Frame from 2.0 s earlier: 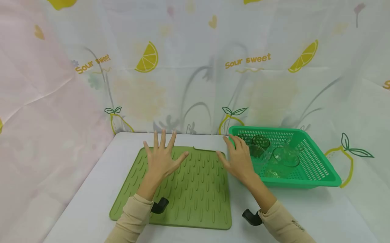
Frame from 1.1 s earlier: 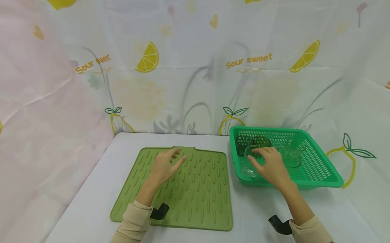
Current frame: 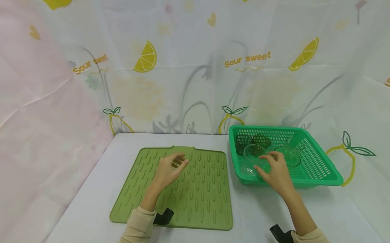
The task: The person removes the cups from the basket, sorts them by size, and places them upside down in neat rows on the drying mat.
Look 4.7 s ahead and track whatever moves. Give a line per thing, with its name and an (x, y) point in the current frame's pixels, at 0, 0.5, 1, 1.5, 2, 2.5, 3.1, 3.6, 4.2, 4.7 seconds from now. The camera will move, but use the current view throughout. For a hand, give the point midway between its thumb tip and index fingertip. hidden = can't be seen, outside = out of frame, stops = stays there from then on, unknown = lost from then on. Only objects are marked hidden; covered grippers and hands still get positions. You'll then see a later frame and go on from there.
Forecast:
tall clear glass: (252, 160) (252, 159) (253, 156) (251, 147) (240, 150) (222, 154) (215, 154) (208, 154) (206, 154) (208, 149)
left hand: (184, 159) (186, 161) (185, 158) (186, 157) (188, 154) (195, 149) (203, 150) (203, 150) (204, 152) (187, 145)
right hand: (255, 163) (254, 154) (253, 149) (254, 137) (237, 140) (219, 145) (207, 148) (202, 153) (199, 156) (224, 150)

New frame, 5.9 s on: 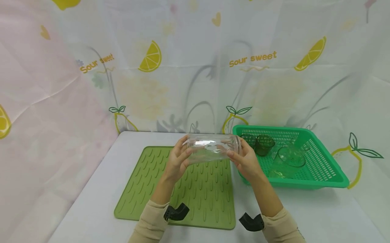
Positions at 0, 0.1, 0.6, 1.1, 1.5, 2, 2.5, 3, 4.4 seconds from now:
tall clear glass: (211, 148) (212, 147) (210, 143) (203, 140) (196, 137) (189, 134) (180, 135) (167, 143) (157, 147)
left hand: (187, 142) (186, 143) (174, 169) (156, 188) (136, 201) (124, 213) (121, 215) stops
right hand: (225, 143) (225, 143) (222, 137) (214, 132) (208, 129) (201, 126) (187, 128) (169, 133) (150, 136)

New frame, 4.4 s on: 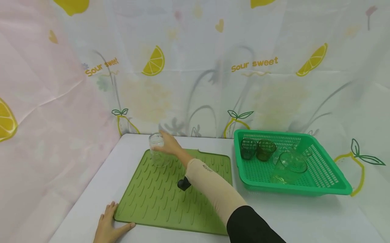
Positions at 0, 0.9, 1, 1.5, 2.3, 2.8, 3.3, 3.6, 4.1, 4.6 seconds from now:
right hand: (152, 139) (153, 138) (154, 138) (170, 140) (196, 161) (210, 170) (226, 173) (238, 174) (263, 175) (287, 177)

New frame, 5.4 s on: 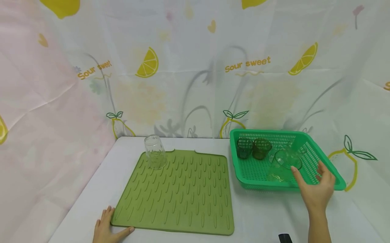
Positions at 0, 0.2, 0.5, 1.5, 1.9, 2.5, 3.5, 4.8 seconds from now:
tall light green glass: (284, 166) (284, 166) (284, 166) (283, 165) (284, 153) (276, 154) (241, 156) (214, 164)
right hand: (305, 165) (300, 164) (291, 162) (285, 159) (288, 147) (278, 143) (240, 146) (211, 152)

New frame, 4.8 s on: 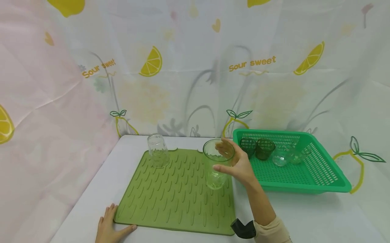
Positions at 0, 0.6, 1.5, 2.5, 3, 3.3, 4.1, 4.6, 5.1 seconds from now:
left hand: (121, 216) (144, 184) (194, 159) (210, 157) (212, 159) (215, 158) (212, 158) (205, 154) (200, 154)
right hand: (214, 152) (211, 154) (208, 156) (212, 157) (211, 158) (210, 158) (210, 159) (223, 162) (234, 159)

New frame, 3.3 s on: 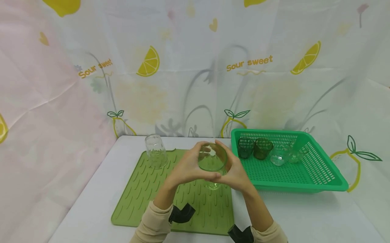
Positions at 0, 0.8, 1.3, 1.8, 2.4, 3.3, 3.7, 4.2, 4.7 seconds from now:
tall light green glass: (213, 165) (212, 163) (213, 162) (214, 158) (219, 159) (219, 163) (211, 158) (197, 149) (186, 143)
left hand: (213, 158) (210, 158) (203, 154) (198, 154) (199, 156) (195, 163) (182, 179) (153, 203) (121, 222)
right hand: (208, 158) (208, 159) (220, 162) (232, 159) (232, 159) (232, 160) (224, 150) (202, 139) (185, 134)

